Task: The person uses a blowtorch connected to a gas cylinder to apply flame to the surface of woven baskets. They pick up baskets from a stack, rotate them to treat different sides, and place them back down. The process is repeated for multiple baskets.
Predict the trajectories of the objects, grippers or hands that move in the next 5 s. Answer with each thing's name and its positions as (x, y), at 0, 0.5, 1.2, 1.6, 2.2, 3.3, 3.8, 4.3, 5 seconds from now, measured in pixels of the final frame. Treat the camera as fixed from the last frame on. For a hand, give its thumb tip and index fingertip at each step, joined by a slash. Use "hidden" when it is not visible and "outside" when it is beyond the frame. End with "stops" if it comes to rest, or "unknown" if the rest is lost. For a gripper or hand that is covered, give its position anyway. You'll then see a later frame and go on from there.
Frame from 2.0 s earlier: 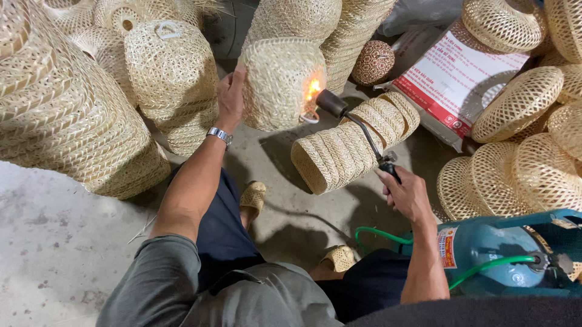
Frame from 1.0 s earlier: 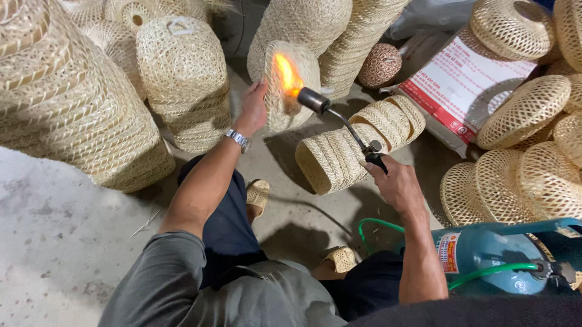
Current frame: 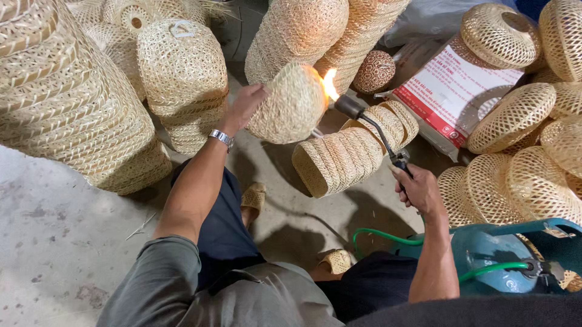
gas blowtorch: (378, 132) (376, 128) (355, 89) (389, 97) (376, 111) (323, 125) (365, 148) (364, 142) (319, 142)
square woven basket with loop: (286, 104) (284, 88) (310, 96) (323, 113) (323, 161) (316, 115) (306, 104) (295, 85) (313, 89)
left hand: (270, 89)/(271, 87) (282, 118)/(285, 108) (302, 142)/(302, 140) (319, 168)/(323, 161) (299, 128)/(296, 123) (284, 128)/(283, 127) (277, 122)/(275, 112) (270, 114)/(269, 102) (274, 113)/(268, 95)
right hand: (394, 168)/(396, 183) (391, 161)/(396, 175) (364, 133)/(369, 138) (358, 140)/(367, 147) (377, 155)/(385, 159) (337, 167)/(348, 169) (368, 185)/(379, 189) (369, 181)/(380, 185) (333, 172)/(343, 172)

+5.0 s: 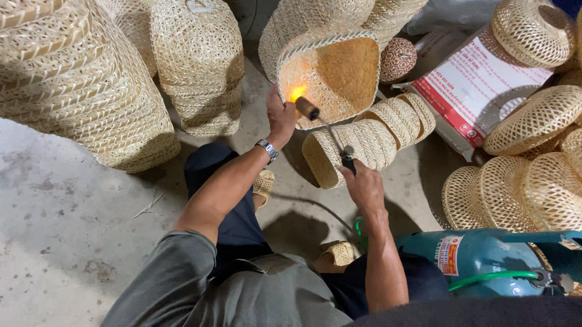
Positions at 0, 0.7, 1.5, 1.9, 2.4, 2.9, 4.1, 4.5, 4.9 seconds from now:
gas blowtorch: (332, 134) (358, 138) (366, 136) (413, 121) (411, 153) (411, 147) (382, 151) (390, 115) (421, 133)
square woven basket with loop: (328, 79) (332, 84) (335, 103) (332, 136) (318, 121) (317, 105) (312, 76) (317, 84) (282, 47)
left hand: (287, 102)/(282, 82) (296, 101)/(284, 80) (300, 117)/(296, 94) (305, 154)/(307, 133) (312, 118)/(310, 110) (278, 82)/(273, 94) (276, 77)/(275, 93) (283, 86)/(283, 97) (249, 61)/(250, 55)
right hand: (345, 166)/(354, 166) (365, 171)/(378, 171) (371, 168)/(388, 171) (413, 166)/(421, 172) (420, 197)/(423, 206) (425, 189)/(422, 197) (401, 191)/(404, 197) (403, 163)/(407, 167) (425, 185)/(423, 198)

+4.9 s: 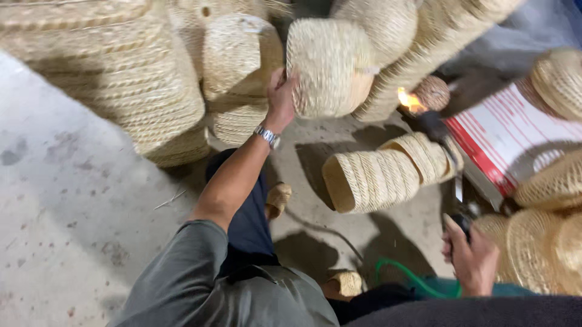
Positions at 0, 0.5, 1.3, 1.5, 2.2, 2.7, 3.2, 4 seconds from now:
gas blowtorch: (453, 168) (439, 180) (440, 179) (441, 182) (463, 170) (497, 179) (490, 183) (478, 188)
square woven basket with loop: (329, 68) (245, 32) (256, 42) (256, 40) (247, 44) (243, 49) stops
square woven basket with loop: hidden hidden hidden hidden hidden (348, 186) (348, 179) (335, 175)
left hand: (294, 76)/(296, 71) (209, 43)/(213, 43) (281, 17)/outside (272, 5)/outside (248, 14)/(245, 7) (331, 126)/(322, 127) (365, 176)/(361, 179) (337, 164)/(328, 164)
right hand: (450, 221)/(446, 234) (440, 227)/(438, 243) (441, 229)/(439, 243) (441, 231)/(440, 244) (457, 221)/(452, 231) (474, 222)/(466, 231) (472, 224)/(464, 232) (466, 230)/(458, 236)

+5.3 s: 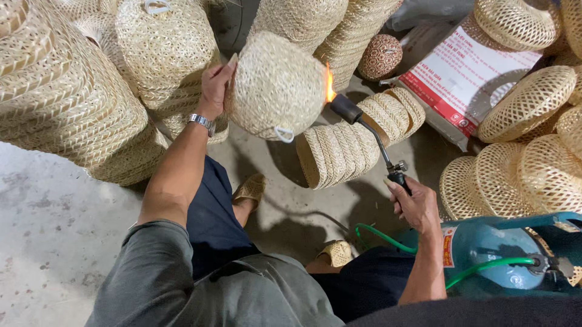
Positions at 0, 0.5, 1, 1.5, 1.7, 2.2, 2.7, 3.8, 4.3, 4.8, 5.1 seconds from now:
gas blowtorch: (375, 139) (359, 146) (351, 142) (362, 121) (340, 121) (328, 148) (363, 142) (370, 119) (347, 77) (391, 82) (406, 85)
square woven basket with loop: (276, 86) (270, 61) (268, 67) (276, 80) (282, 90) (264, 70) (277, 70) (272, 56) (291, 72) (304, 84) (317, 112)
left hand: (231, 66)/(232, 78) (223, 70)/(238, 62) (231, 72)/(240, 74) (244, 72)/(242, 89) (252, 83)/(248, 94) (233, 75)/(243, 67) (231, 71)/(242, 65) (272, 108)/(275, 106) (284, 124)/(287, 121) (308, 143)/(307, 138) (325, 156)/(320, 126)
right hand: (389, 182)/(390, 190) (372, 187)/(374, 194) (364, 183)/(366, 190) (373, 166)/(376, 174) (358, 163)/(363, 172) (351, 184)/(353, 180) (380, 179)/(381, 191) (384, 162)/(392, 162) (357, 120)/(368, 123) (352, 122)/(356, 135) (364, 131)/(368, 142)

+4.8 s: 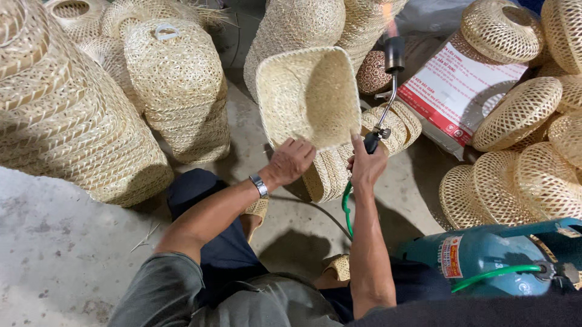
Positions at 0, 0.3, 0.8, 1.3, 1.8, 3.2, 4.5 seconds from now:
gas blowtorch: (392, 95) (406, 98) (391, 108) (326, 136) (333, 143) (372, 136) (373, 127)
square woven basket with loop: (308, 98) (321, 125) (325, 163) (317, 101) (289, 74) (296, 81) (312, 110)
left hand: (312, 154)/(311, 150) (330, 168)/(324, 139) (289, 140)/(285, 142) (282, 123)/(280, 115) (268, 114)/(254, 100) (273, 115)/(266, 106) (283, 121)/(277, 110)
right hand: (356, 134)/(359, 147) (367, 143)/(370, 152) (377, 153)/(380, 162) (340, 177)/(347, 176) (345, 183)/(355, 184) (375, 180)/(382, 184) (371, 171)/(376, 180)

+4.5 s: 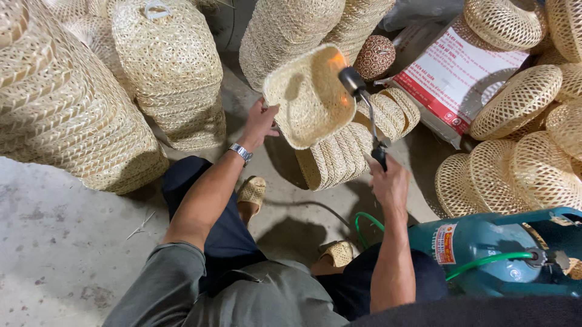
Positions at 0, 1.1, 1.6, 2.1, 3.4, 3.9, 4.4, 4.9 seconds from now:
gas blowtorch: (371, 114) (430, 130) (406, 137) (399, 138) (413, 114) (419, 124) (424, 134) (430, 140)
square woven basket with loop: (309, 95) (293, 59) outside (130, 25) (179, 42) (169, 17) hidden hidden
square woven basket with loop: hidden hidden hidden hidden (310, 157) (308, 157) (319, 153) (322, 157)
left hand: (278, 107)/(272, 96) (258, 84)/(246, 60) (125, 19)/outside (131, 58)/(102, 29) (170, 20)/(162, 17) (314, 159)/(306, 159) (320, 155)/(312, 149) (323, 152)/(307, 156)
right hand: (368, 159)/(373, 168) (410, 179)/(407, 191) (399, 184)/(396, 192) (395, 184)/(392, 193) (410, 167)/(406, 174) (406, 169)/(400, 178) (414, 182)/(409, 184) (424, 188)/(423, 186)

